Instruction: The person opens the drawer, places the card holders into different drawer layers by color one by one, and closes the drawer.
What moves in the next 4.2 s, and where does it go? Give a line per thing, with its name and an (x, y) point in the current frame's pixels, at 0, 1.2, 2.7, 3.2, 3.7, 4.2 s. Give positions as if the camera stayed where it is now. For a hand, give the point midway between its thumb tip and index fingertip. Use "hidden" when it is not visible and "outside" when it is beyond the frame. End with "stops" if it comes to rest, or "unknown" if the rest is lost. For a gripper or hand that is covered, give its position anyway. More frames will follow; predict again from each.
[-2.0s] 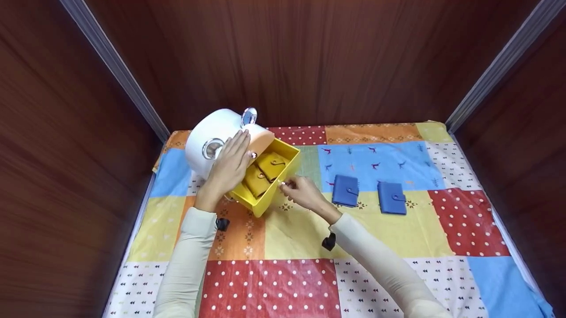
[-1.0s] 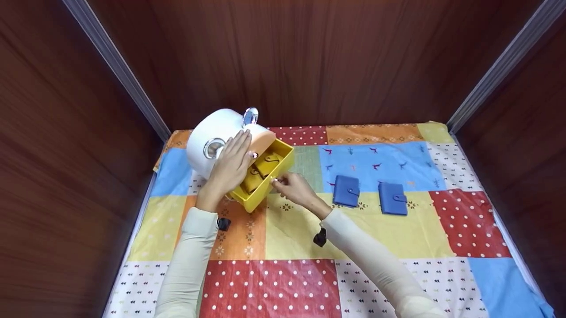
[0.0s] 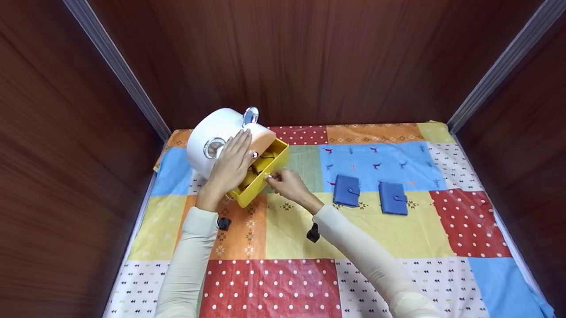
right hand: (272, 178) (265, 172) (260, 167) (261, 168) (263, 165) (268, 169)

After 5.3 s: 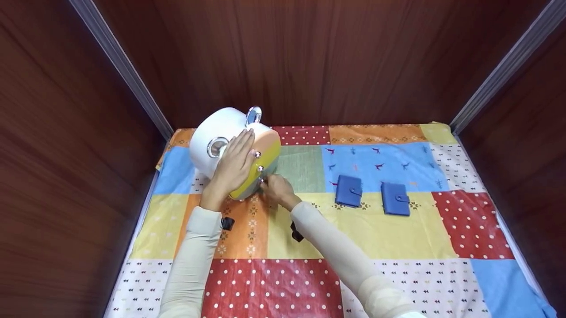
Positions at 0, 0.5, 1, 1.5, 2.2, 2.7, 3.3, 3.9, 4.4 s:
grey-green drawer: (256, 184) (258, 183) (261, 182) (265, 184) (269, 186) (272, 188) stops
right hand: (267, 182) (269, 184) (273, 187) (278, 190) (288, 198) (292, 202) (294, 204) (296, 200) (312, 187)

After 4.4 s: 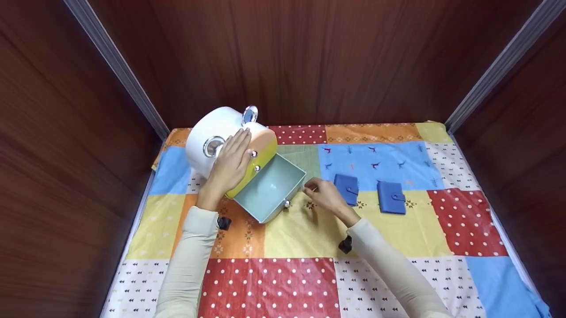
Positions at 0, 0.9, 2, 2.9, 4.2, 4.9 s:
right hand: (308, 186) (340, 171) (360, 177) (358, 186) (357, 179) (355, 179)

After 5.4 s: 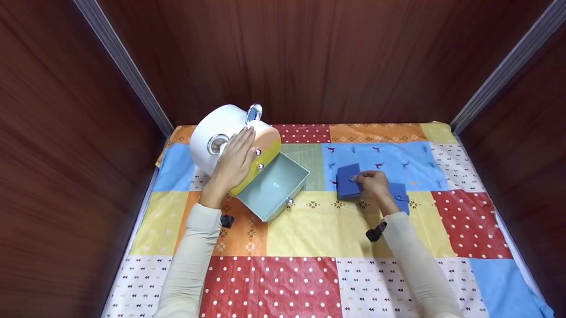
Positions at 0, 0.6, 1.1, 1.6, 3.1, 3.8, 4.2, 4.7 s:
blue card holder: (348, 180) (347, 175) (340, 169) (330, 167) (301, 165) (287, 169) (282, 174) (277, 180)
right hand: (361, 172) (360, 166) (351, 160) (343, 157) (312, 154) (298, 159) (292, 166) (286, 171)

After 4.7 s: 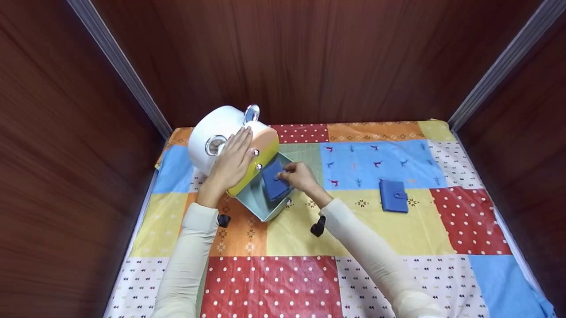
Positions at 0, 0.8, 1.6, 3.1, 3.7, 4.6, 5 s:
blue card holder: (276, 180) (267, 188) (267, 193) stops
right hand: (284, 171) (276, 178) (273, 183) (292, 170) (312, 162) (345, 161) (358, 163)

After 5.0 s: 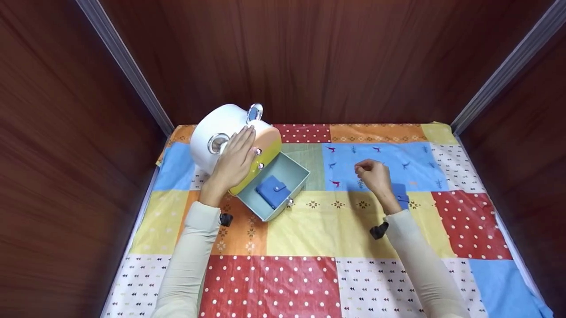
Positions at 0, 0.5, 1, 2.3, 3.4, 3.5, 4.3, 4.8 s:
right hand: (360, 164) (375, 165) (390, 169) (407, 188) (406, 194) (406, 195) (406, 192) (405, 190)

